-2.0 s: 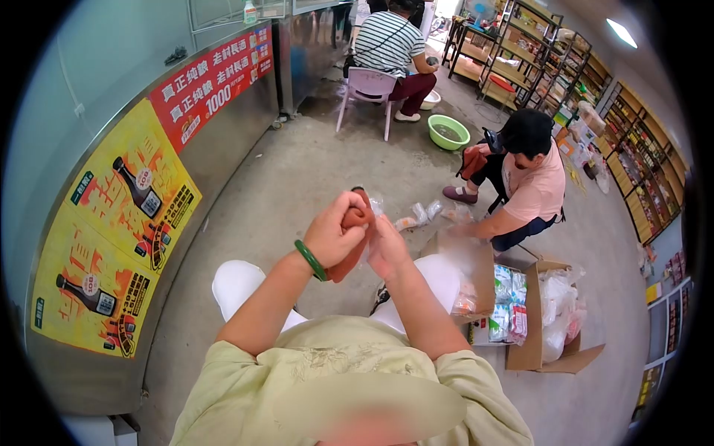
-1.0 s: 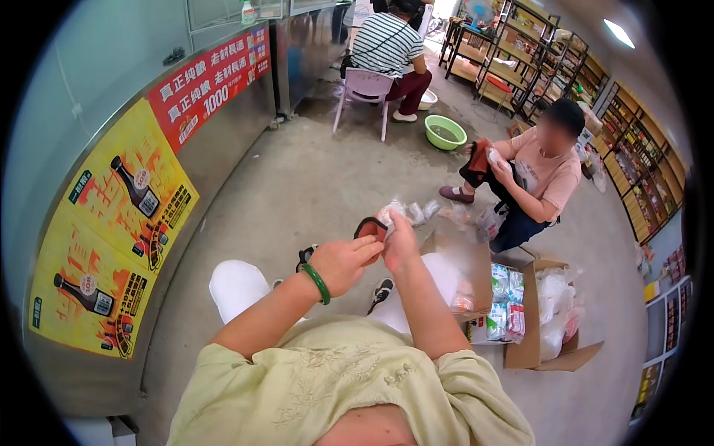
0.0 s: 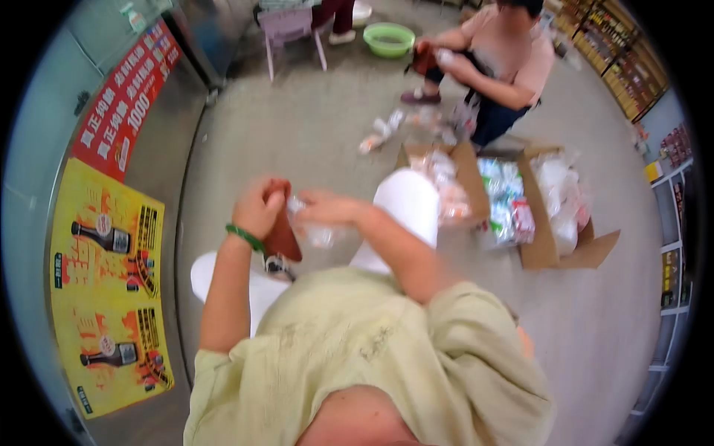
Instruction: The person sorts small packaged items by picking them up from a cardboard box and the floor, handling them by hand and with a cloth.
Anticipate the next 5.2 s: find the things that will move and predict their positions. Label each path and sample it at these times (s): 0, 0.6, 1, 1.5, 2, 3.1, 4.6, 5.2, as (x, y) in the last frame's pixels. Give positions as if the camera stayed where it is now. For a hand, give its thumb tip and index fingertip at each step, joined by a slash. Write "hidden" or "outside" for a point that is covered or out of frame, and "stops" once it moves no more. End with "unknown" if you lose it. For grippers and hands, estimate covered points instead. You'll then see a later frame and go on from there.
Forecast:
rust-brown cloth with black trim: (280, 226) (281, 238) (304, 231) (301, 229) (301, 223) (291, 189) (249, 172) (321, 140)
clear packet of white items with orange label: (311, 223) (462, 165) (449, 196) hidden hidden hidden hidden hidden
clear packet of white items with orange label: (370, 144) (370, 144) (370, 144) (370, 144) (370, 144) (368, 150) (298, 106) (284, 113)
left hand: (276, 193)/(280, 184) (267, 207)/(267, 203) (295, 205)/(296, 201) (292, 210)/(294, 207) (294, 212)/(297, 206) (285, 196)/(289, 188) (222, 153)/(227, 147) (318, 127)/(318, 108)
right hand: (299, 217)/(293, 207) (472, 156)/(466, 156) (456, 190)/(451, 194) (432, 172)/(433, 179) (415, 175)/(413, 168) (366, 143)/(375, 141) (300, 87)/(285, 96) (305, 116)/(291, 122)

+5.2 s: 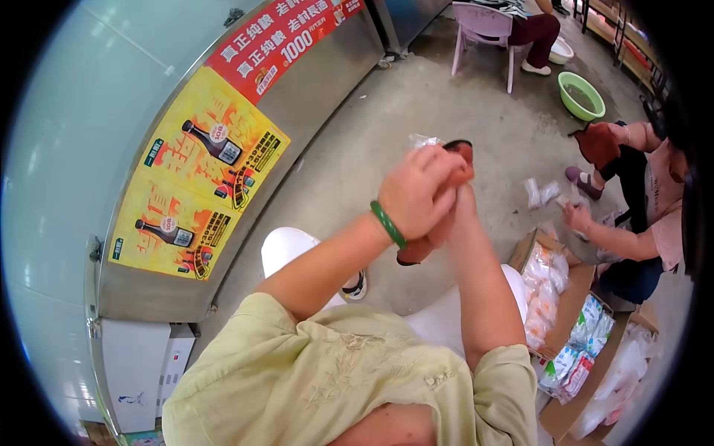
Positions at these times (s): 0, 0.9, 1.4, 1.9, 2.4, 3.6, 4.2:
rust-brown cloth with black trim: (442, 206) (473, 155) (385, 217) (453, 182) (463, 218) (405, 240) (474, 188)
clear packet of white items with orange label: (424, 145) (451, 204) (459, 194) (455, 185) (489, 169) (486, 171) (481, 160)
left hand: (448, 188)/(459, 167) (456, 165)/(469, 158) (394, 195)/(399, 193) (463, 155)/(479, 137) (446, 238)/(465, 227) (405, 216)/(425, 215) (451, 222)/(475, 204)
right hand: (448, 160)/(428, 158) (461, 165)/(434, 160) (469, 173)/(440, 172) (471, 161)/(455, 152) (509, 160)/(490, 147) (508, 153)/(498, 145) (494, 156)/(469, 157)

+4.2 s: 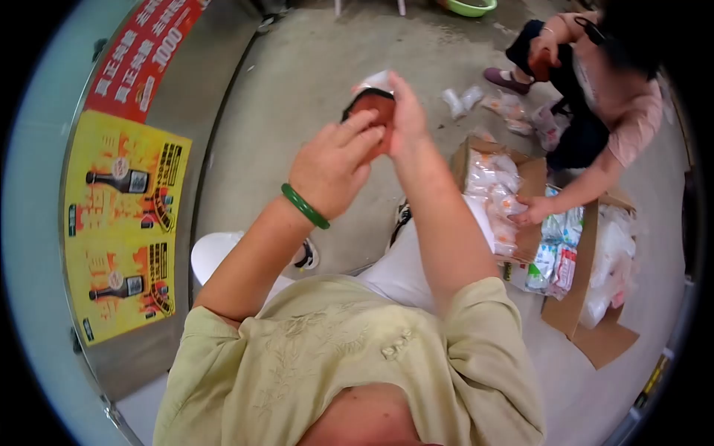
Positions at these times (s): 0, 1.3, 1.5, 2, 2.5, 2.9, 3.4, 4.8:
rust-brown cloth with black trim: (371, 117) (259, 131) (302, 150) (283, 177) (359, 99) (300, 199) (335, 161) (305, 218)
clear packet of white items with orange label: (375, 85) (327, 128) (329, 135) (348, 99) (373, 118) (399, 93) (386, 95) (507, 235)
left hand: (358, 163)/(378, 135) (245, 94)/(254, 81) (307, 133)/(318, 113) (278, 146)/(284, 142) (344, 118)/(362, 90) (305, 186)/(318, 168) (332, 166)/(348, 152) (303, 196)/(311, 190)
right hand: (390, 76)/(361, 87) (317, 146)/(328, 118) (318, 148)/(327, 113) (377, 71)/(361, 69) (385, 67)/(360, 70) (430, 64)/(405, 63) (415, 69)/(385, 70) (526, 226)/(519, 226)

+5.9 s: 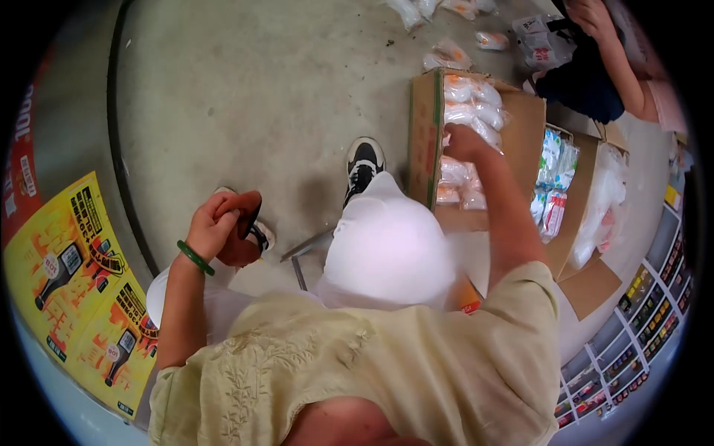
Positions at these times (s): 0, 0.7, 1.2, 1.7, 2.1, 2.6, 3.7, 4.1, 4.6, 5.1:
rust-brown cloth with black trim: (240, 226) (246, 193) (243, 194) (203, 289) (197, 338) (107, 321) (167, 211) (56, 248) (227, 277) (171, 320)
clear packet of white items with orange label: (447, 56) (436, 66) (424, 22) (165, 179) (155, 227) (193, 141) (196, 199) (205, 170) (243, 141) (251, 243)
left hand: (232, 213)/(239, 203) (239, 185)/(245, 177) (244, 175)/(250, 168) (137, 246)/(172, 216) (171, 327)/(153, 288) (64, 325)/(51, 285) (118, 180)/(122, 162) (92, 286)/(74, 209) (200, 259)/(194, 238) (168, 333)/(159, 299)
right hand: (445, 149)/(444, 136) (429, 56)/(428, 52) (432, 15)/(436, 16) (201, 264)/(172, 263) (137, 232)/(120, 239) (153, 140)/(141, 137) (178, 208)/(109, 228) (173, 148)/(124, 159) (339, 56)/(139, 119) (197, 298)/(165, 242)

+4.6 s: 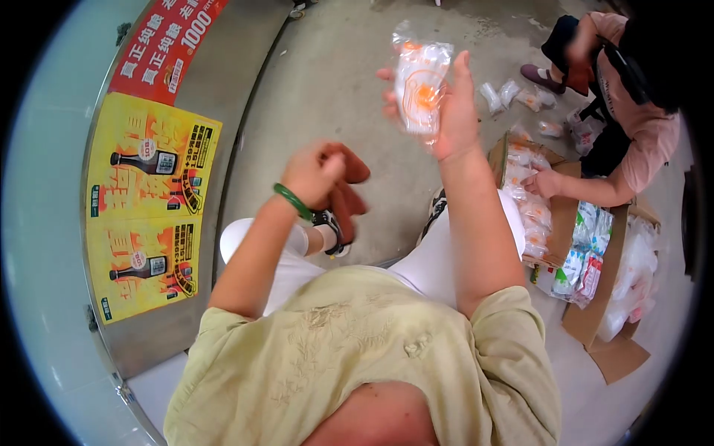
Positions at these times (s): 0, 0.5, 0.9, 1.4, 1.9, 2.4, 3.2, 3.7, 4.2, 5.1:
rust-brown cloth with black trim: (346, 187) (376, 105) (314, 141) (366, 89) (320, 126) (380, 121) (384, 101) (401, 152) (346, 118) (373, 176)
clear packet of white items with orange label: (422, 86) (380, 161) (349, 146) (392, 128) (395, 109) (397, 111) (402, 125) (413, 103) (415, 101) (435, 93)
left hand: (341, 160)/(341, 151) (373, 105)/(381, 92) (318, 114)/(320, 111) (365, 110)/(368, 86) (305, 111)/(317, 100) (377, 153)/(378, 128) (388, 111)/(391, 74) (392, 187)/(410, 162) (339, 104)/(354, 91) (333, 126)/(376, 127)
right hand: (464, 57)/(412, 49) (355, 146)/(347, 120) (347, 159)/(327, 137) (397, 75)/(365, 76) (391, 82)/(397, 83) (403, 88)/(392, 83) (412, 74)/(373, 74) (443, 73)/(409, 77) (453, 61)/(436, 62) (462, 60)/(437, 45)

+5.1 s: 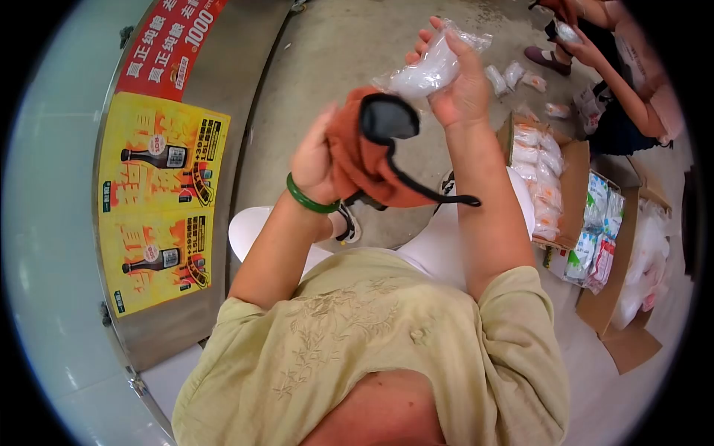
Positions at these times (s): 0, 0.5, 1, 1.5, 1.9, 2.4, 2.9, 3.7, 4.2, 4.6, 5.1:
rust-brown cloth with black trim: (374, 151) (361, 131) (376, 139) (317, 118) (278, 76) (351, 126) (312, 139) (316, 189) (249, 186) (308, 217) (267, 187)
clear packet of white items with orange label: (431, 69) (425, 79) (413, 80) (418, 85) (372, 112) (363, 178) (374, 154) (356, 216) (340, 217) (356, 241) (340, 241)
left hand: (332, 105)/(374, 103) (350, 97)/(354, 88) (366, 96)/(375, 88) (283, 87)/(298, 78) (235, 65)/(252, 54) (342, 117)/(346, 112) (286, 113)/(306, 107) (314, 175)/(323, 164) (228, 167)/(241, 151) (304, 202)/(325, 190) (251, 169)/(256, 156)
right hand: (454, 34)/(430, 23) (451, 41)/(423, 30) (424, 53)/(394, 41) (421, 53)/(397, 51) (358, 113)/(349, 108) (347, 197)/(344, 193) (351, 160)/(349, 146) (326, 211)/(322, 189) (318, 220)/(316, 200) (319, 233)/(319, 207) (313, 247)/(313, 222)

